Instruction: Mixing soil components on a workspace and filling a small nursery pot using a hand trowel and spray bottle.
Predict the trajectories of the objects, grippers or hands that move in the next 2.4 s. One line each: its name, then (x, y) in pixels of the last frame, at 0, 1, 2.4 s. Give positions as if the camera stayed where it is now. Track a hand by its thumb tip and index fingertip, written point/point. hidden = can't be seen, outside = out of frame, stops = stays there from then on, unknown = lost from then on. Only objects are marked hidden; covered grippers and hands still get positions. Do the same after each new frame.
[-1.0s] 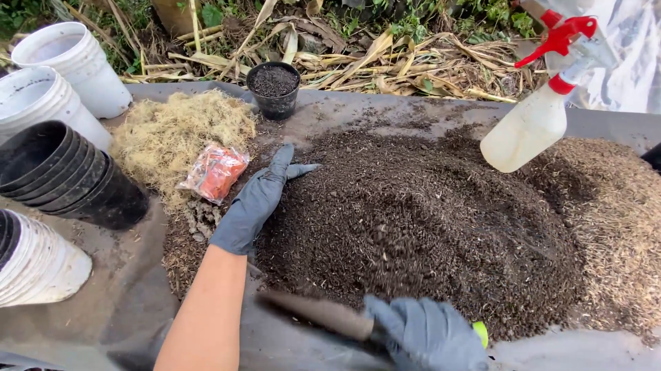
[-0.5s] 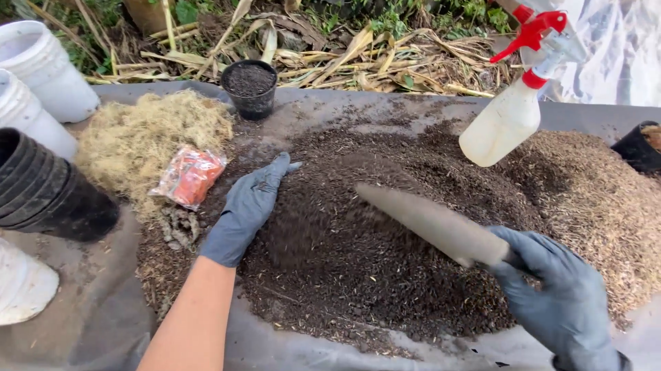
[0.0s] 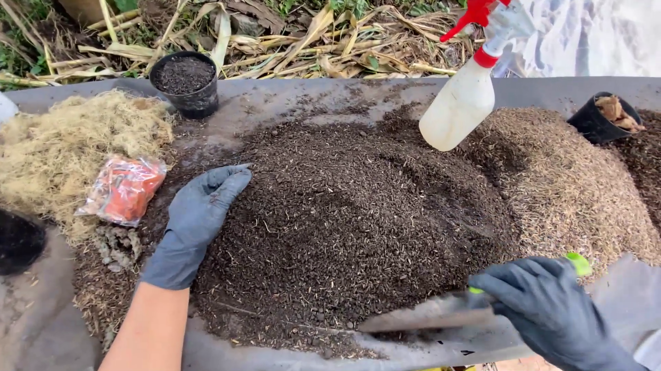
hand trowel with green handle: (460, 311) (351, 315) (443, 156)
left hand: (245, 178)/(246, 172) (214, 164)/(251, 164) (249, 178)/(232, 154)
right hand: (498, 304)/(473, 279) (375, 326)/(376, 282) (453, 189)/(454, 177)

